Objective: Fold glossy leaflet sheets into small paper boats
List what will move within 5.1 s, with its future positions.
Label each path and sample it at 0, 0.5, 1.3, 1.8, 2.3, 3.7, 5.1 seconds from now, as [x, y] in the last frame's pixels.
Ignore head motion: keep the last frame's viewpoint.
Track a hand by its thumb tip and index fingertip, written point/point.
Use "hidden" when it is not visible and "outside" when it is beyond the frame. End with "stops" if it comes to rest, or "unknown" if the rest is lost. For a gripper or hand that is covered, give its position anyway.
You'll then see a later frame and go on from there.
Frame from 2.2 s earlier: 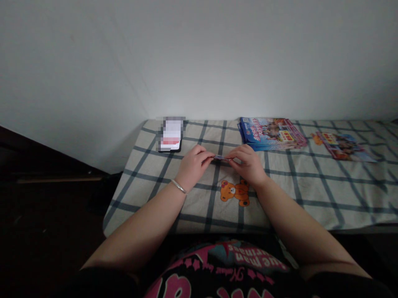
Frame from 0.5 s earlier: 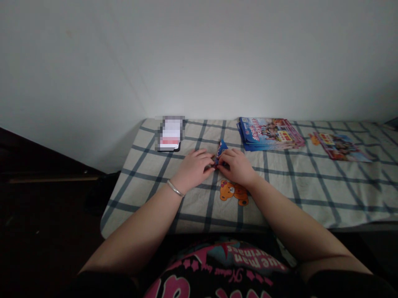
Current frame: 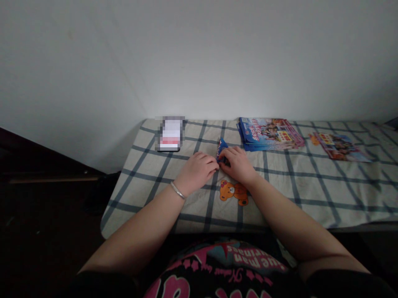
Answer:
left hand: [216, 170]/[218, 170] [216, 171]/[222, 167] [214, 173]/[217, 171] [214, 172]/[216, 170] [214, 172]/[219, 168] [217, 171]/[216, 165] [216, 166]/[219, 146]
right hand: [221, 164]/[219, 160] [223, 162]/[221, 158] [224, 161]/[221, 157] [223, 161]/[222, 155] [221, 162]/[223, 143] [229, 158]/[226, 141] [223, 159]/[218, 144]

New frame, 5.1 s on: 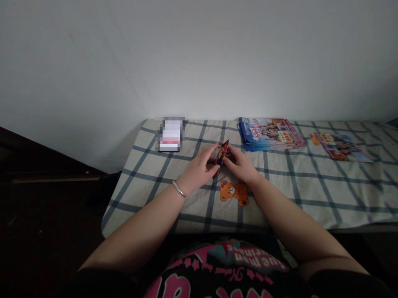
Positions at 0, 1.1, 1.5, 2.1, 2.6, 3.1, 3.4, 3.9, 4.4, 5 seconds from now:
left hand: [217, 166]/[219, 146] [208, 156]/[216, 151] [205, 158]/[214, 153] [207, 161]/[214, 158] [212, 164]/[213, 158] [211, 164]/[213, 157] [212, 164]/[214, 157] [215, 164]/[217, 152] stops
right hand: [223, 159]/[219, 144] [229, 154]/[220, 150] [229, 156]/[221, 154] [229, 158]/[220, 156] [222, 163]/[220, 159] [217, 167]/[217, 156] [217, 168]/[218, 157] [218, 168]/[219, 157] [219, 167]/[218, 157] [219, 166]/[218, 150]

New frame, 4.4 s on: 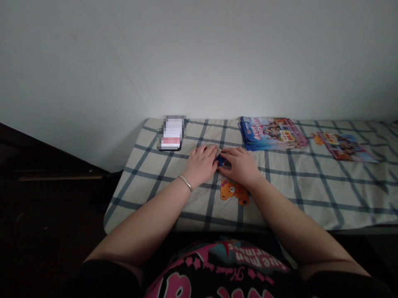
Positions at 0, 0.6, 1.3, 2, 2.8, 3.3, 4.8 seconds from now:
left hand: [217, 161]/[219, 149] [217, 160]/[218, 149] [217, 160]/[217, 147] [218, 160]/[218, 147] [215, 161]/[214, 150] [213, 170]/[210, 157] [219, 160]/[216, 148]
right hand: [220, 166]/[219, 157] [219, 165]/[218, 150] [224, 163]/[224, 156] [226, 162]/[221, 158] [221, 165]/[221, 154] [221, 165]/[221, 154] [232, 160]/[230, 159]

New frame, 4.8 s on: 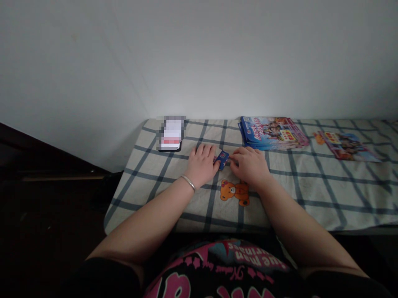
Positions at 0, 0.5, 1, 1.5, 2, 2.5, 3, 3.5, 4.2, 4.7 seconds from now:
left hand: [219, 161]/[216, 148] [221, 167]/[215, 146] [211, 170]/[213, 162] [216, 172]/[217, 159] [217, 172]/[217, 159] [211, 162]/[208, 165] [211, 164]/[209, 167] [212, 163]/[208, 166] [211, 162]/[208, 162] [208, 163]/[207, 163]
right hand: [232, 160]/[231, 159] [227, 163]/[222, 157] [225, 165]/[220, 160] [225, 167]/[217, 162] [225, 166]/[222, 164] [225, 164]/[222, 161] [224, 164]/[222, 162] [231, 161]/[232, 163] [225, 161]/[227, 163] [224, 157]/[227, 160]

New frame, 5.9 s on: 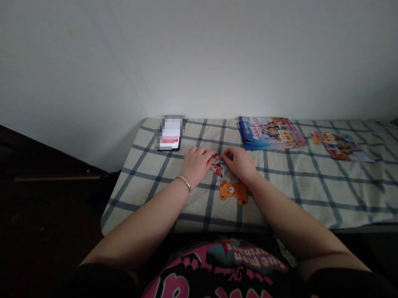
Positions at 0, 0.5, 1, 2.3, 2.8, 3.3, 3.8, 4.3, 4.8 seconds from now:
left hand: [213, 159]/[214, 154] [216, 163]/[216, 155] [216, 161]/[214, 153] [217, 163]/[213, 157] [218, 161]/[217, 154] [216, 160]/[216, 151] [216, 160]/[214, 158] [214, 164]/[210, 165] [212, 163]/[208, 164]

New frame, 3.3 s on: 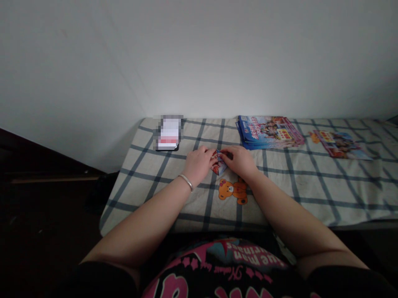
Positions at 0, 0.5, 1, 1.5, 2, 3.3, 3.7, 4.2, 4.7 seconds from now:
left hand: [216, 160]/[215, 150] [216, 160]/[213, 157] [213, 164]/[209, 165] [211, 163]/[207, 164] [216, 160]/[219, 154] stops
right hand: [221, 155]/[220, 154] [221, 156]/[222, 158] [224, 157]/[224, 159] [224, 156]/[226, 159] [224, 155]/[226, 158] [228, 162]/[221, 163] [231, 161]/[226, 164] [242, 159]/[236, 161] [228, 164]/[219, 166]

